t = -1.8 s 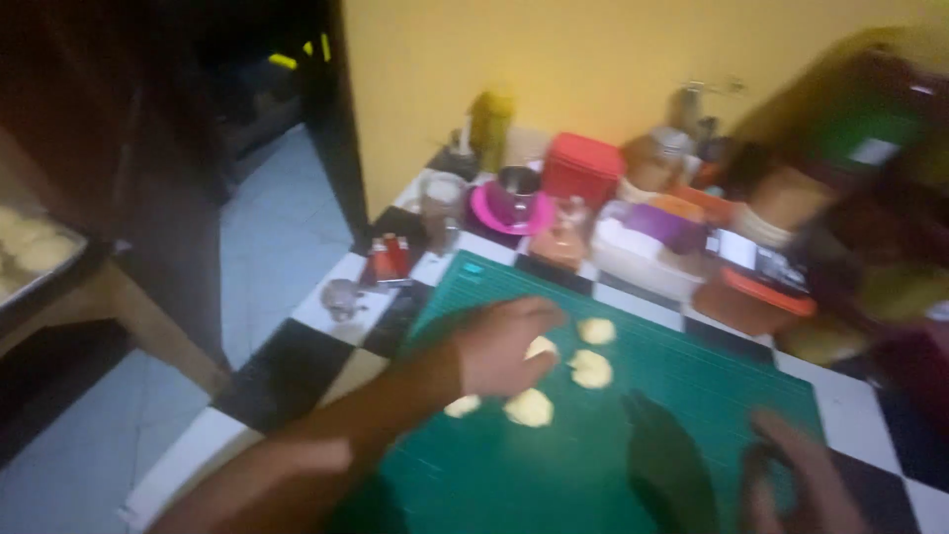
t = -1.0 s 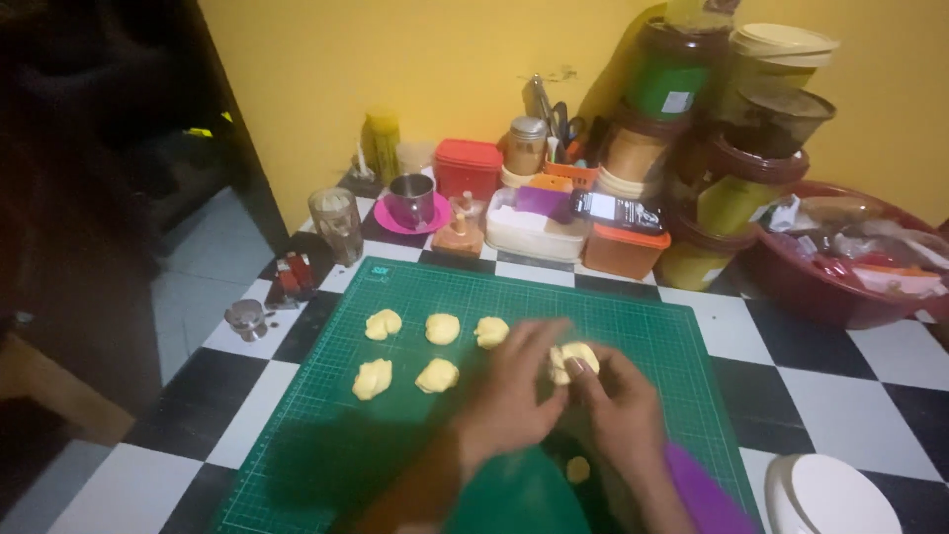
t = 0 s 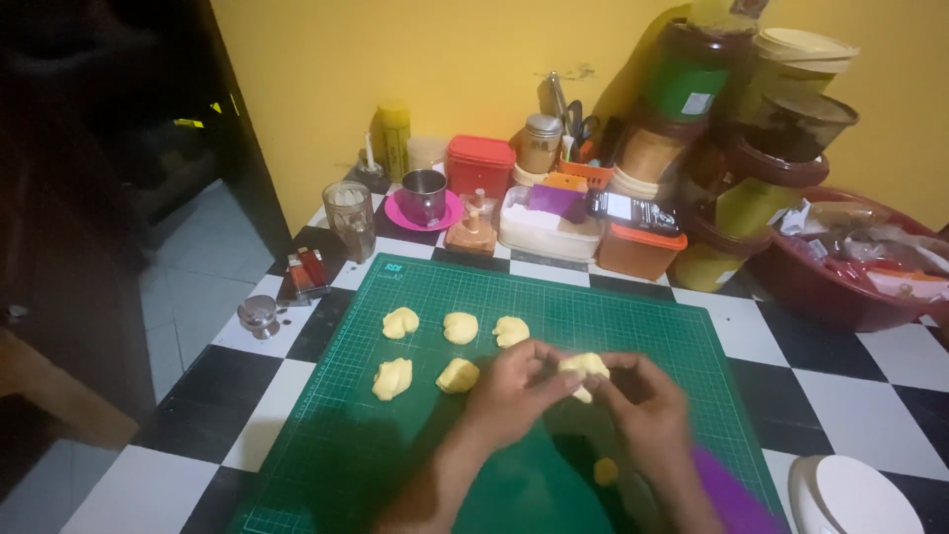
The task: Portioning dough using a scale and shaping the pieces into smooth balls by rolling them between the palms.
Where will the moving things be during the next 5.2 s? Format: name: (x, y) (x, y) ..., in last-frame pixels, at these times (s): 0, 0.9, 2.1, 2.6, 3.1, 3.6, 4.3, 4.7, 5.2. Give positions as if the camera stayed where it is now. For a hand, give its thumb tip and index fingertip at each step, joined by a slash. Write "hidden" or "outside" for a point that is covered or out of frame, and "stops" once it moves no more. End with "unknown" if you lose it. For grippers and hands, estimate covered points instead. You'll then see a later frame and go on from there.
pale yellow dough portion: (584, 371) (589, 377) (568, 370) (578, 377) (589, 385) (573, 384) (918, 499) (882, 491) (882, 495)
left hand: (575, 378)/(569, 366) (574, 385)/(599, 376) (583, 368)/(582, 350) (582, 368)/(597, 362) (572, 371)/(601, 379) (558, 350)/(612, 370) (615, 492)/(625, 468) (621, 487)/(628, 468) (632, 489)/(630, 478)
right hand: (592, 379)/(593, 364) (607, 375)/(590, 361) (585, 375)/(570, 351) (590, 378)/(638, 321) (611, 368)/(630, 313) (562, 405)/(605, 322) (886, 492)/outside (865, 506)/(934, 455) (738, 520)/(750, 461)

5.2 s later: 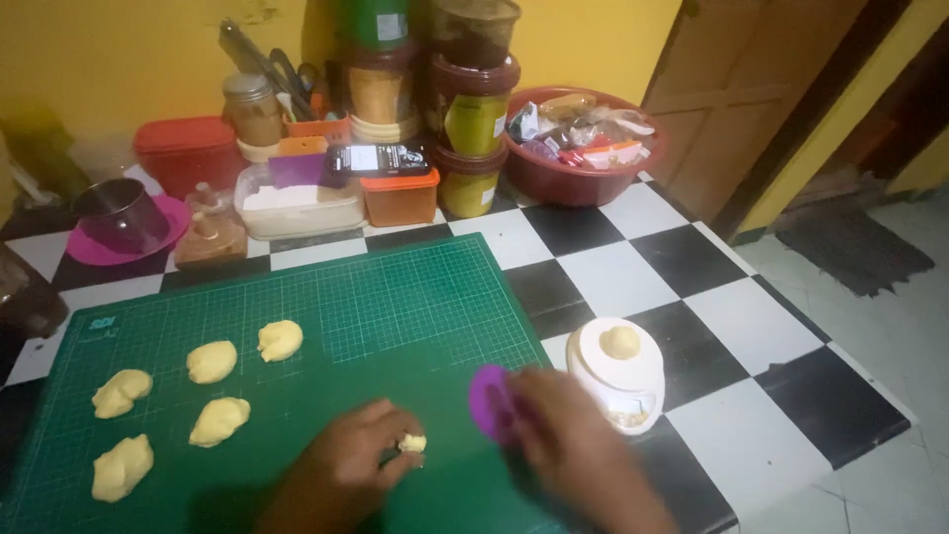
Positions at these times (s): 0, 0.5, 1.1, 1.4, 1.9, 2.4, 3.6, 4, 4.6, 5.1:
purple plastic dough scraper: (501, 405) (468, 473) (489, 506) (479, 501) (428, 425) (454, 370) (499, 384) stops
tiny dough sliver: hidden hidden hidden hidden hidden (379, 446) (436, 390) (412, 399) (404, 407) (559, 320)
left hand: (419, 454)/(421, 440) (413, 453)/(412, 442) (407, 454)/(412, 422) (397, 468)/(398, 434) (396, 477)/(390, 461) (366, 465)/(358, 457) (369, 409)/(374, 398) (374, 410)/(380, 413) (392, 415)/(397, 423) (404, 429)/(412, 399)
right hand: (523, 425)/(522, 367) (464, 531)/(463, 458) (514, 507)/(493, 462) outside/(486, 486) (419, 434)/(440, 414) (436, 364)/(451, 330) (430, 398)/(428, 385) (426, 403)/(423, 384) (404, 419)/(395, 405) (559, 331)/(557, 323)

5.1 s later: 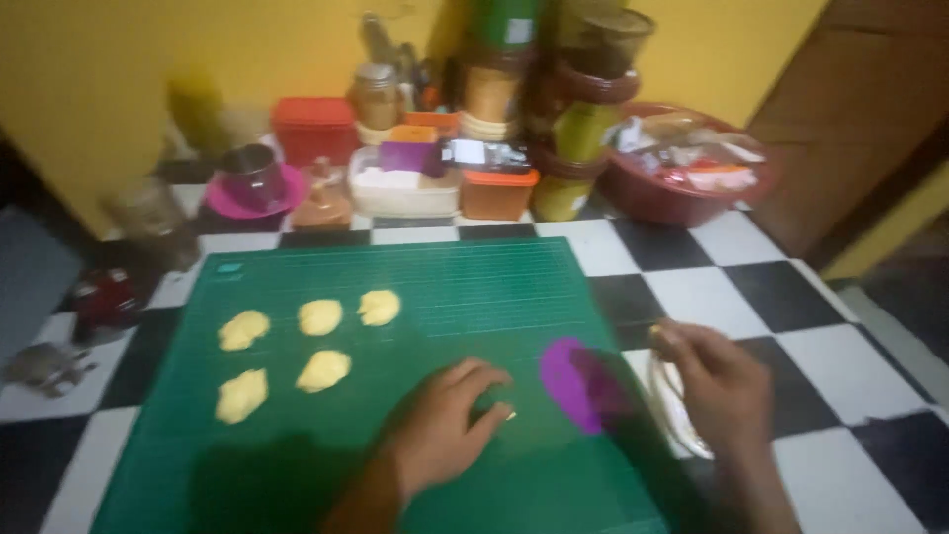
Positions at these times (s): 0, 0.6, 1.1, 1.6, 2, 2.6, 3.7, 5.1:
purple plastic dough scraper: (580, 384) (580, 384) (580, 384) (580, 384) (580, 384) (547, 442) (509, 399) (573, 415)
small dough scrap: (507, 414) (494, 411) (496, 402) (491, 406) (505, 410) (496, 427) hidden (462, 403)
tiny dough sliver: (655, 331) (713, 350) (721, 354) stops
left hand: (502, 406)/(507, 380) (502, 419)/(510, 404) (504, 416)/(508, 370) (495, 418)/(498, 392) (515, 424)/(515, 409) (498, 438)/(503, 423) (495, 448)/(487, 438) (476, 426)/(485, 401)
right hand: (663, 340)/(658, 333) (722, 350)/(718, 348) (861, 363)/(852, 350) (850, 361)/(840, 349) (726, 372)/(730, 352) (550, 492)/(560, 433) (504, 423)/(506, 376) (573, 410)/(587, 373)

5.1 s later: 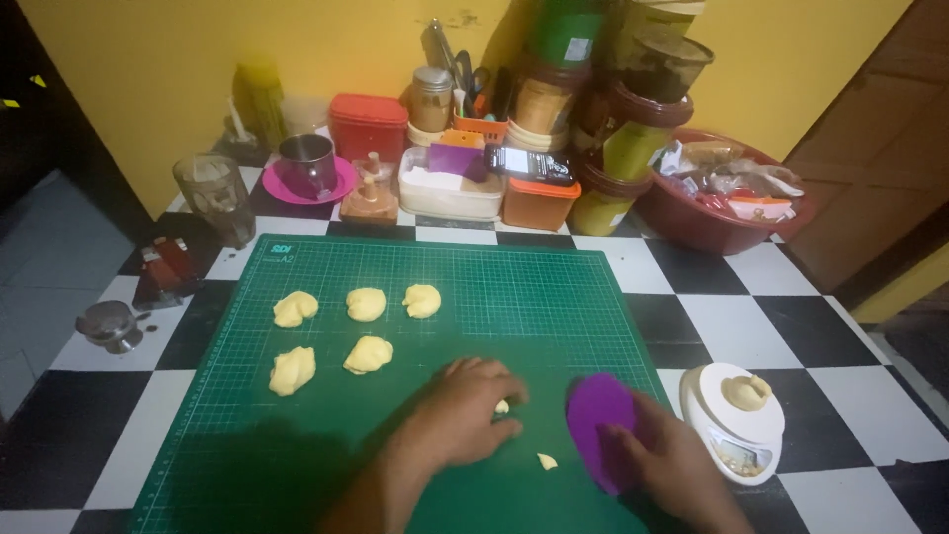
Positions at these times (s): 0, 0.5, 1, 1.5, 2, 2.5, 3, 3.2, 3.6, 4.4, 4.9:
pale yellow dough portion: (746, 392) (746, 392) (746, 392) (746, 392) (746, 392) (746, 392) (719, 371) (561, 367) (496, 338) (520, 355) (535, 343)
tiny dough sliver: (547, 461) (623, 430) (692, 402) (755, 376) (764, 381) (764, 381) hidden hidden hidden hidden hidden
left hand: (515, 429)/(523, 406) (507, 412)/(508, 414) (505, 418)/(507, 415) (510, 417)/(507, 416) (528, 409)/(528, 394) (526, 406)/(524, 388) (535, 405)/(542, 370) (557, 413)/(567, 342) (506, 347)/(488, 312) (523, 357)/(518, 351) (522, 375)/(525, 322)
right hand: (607, 425)/(620, 390) (531, 455)/(553, 467) (689, 397)/(684, 390) (775, 378)/(781, 368) (895, 406)/(902, 394) (864, 400)/(865, 389) (708, 378)/(724, 374) (557, 376)/(553, 352) (578, 322)/(575, 334) (532, 359)/(530, 347) (544, 358)/(550, 353)

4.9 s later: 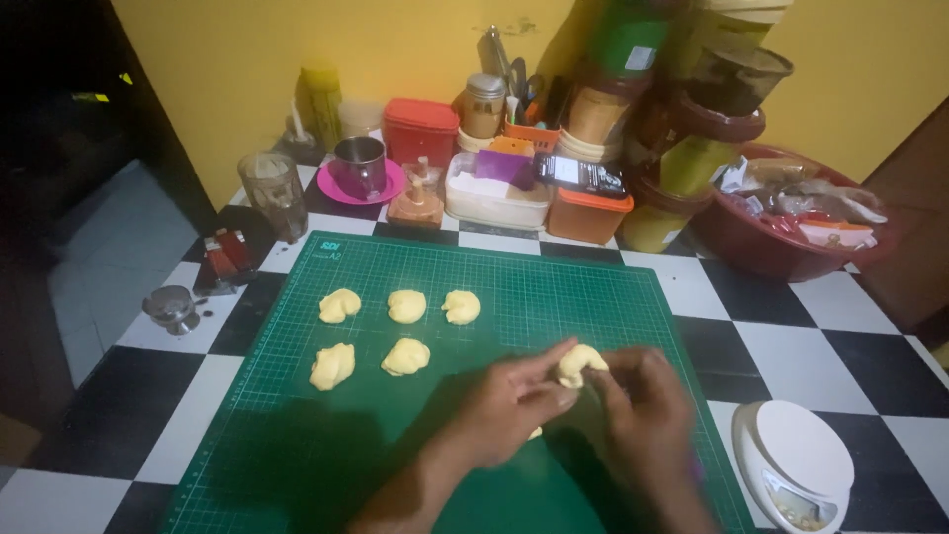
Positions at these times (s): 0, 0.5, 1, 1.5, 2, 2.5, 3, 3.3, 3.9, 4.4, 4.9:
pale yellow dough portion: (581, 363) (584, 393) (584, 387) (583, 382) (569, 398) (577, 379) (573, 388) (580, 399) (558, 388) (569, 377) (564, 386)
left hand: (567, 397)/(572, 341) (565, 400)/(593, 398) (568, 377)/(585, 368) (566, 376)/(575, 359) (552, 361)/(584, 371) (573, 386)/(576, 349) (573, 384)/(579, 355) (569, 367)/(597, 370) (555, 359)/(586, 390) (561, 361)/(587, 406) (548, 365)/(581, 398)
right hand: (590, 380)/(596, 376) (591, 393)/(597, 350) (603, 377)/(588, 352) (596, 376)/(617, 329) (586, 388)/(648, 318) (583, 391)/(592, 318) (569, 399)/(560, 336) (586, 374)/(557, 362) (561, 397)/(563, 323) (549, 414)/(609, 313) (548, 426)/(571, 329)

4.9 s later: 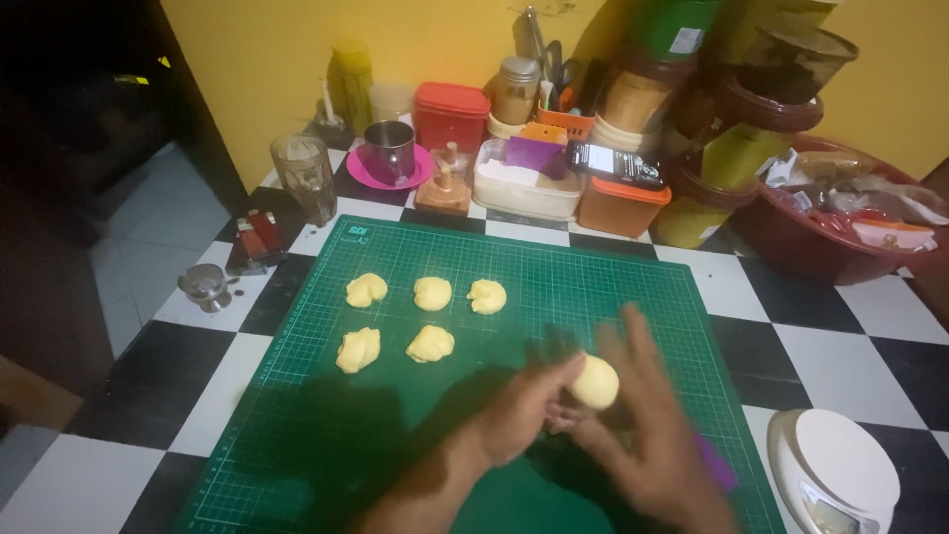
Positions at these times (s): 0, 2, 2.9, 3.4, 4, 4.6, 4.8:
pale yellow dough portion: (593, 381) outside outside hidden hidden hidden hidden
pale yellow dough portion: (366, 289) (366, 289) (366, 289) (366, 289) (366, 289) (433, 287) (555, 329)
left hand: (578, 358)/(610, 394) outside outside outside (209, 283)/(231, 243) (443, 296)/(439, 270) (548, 341)/(551, 298)

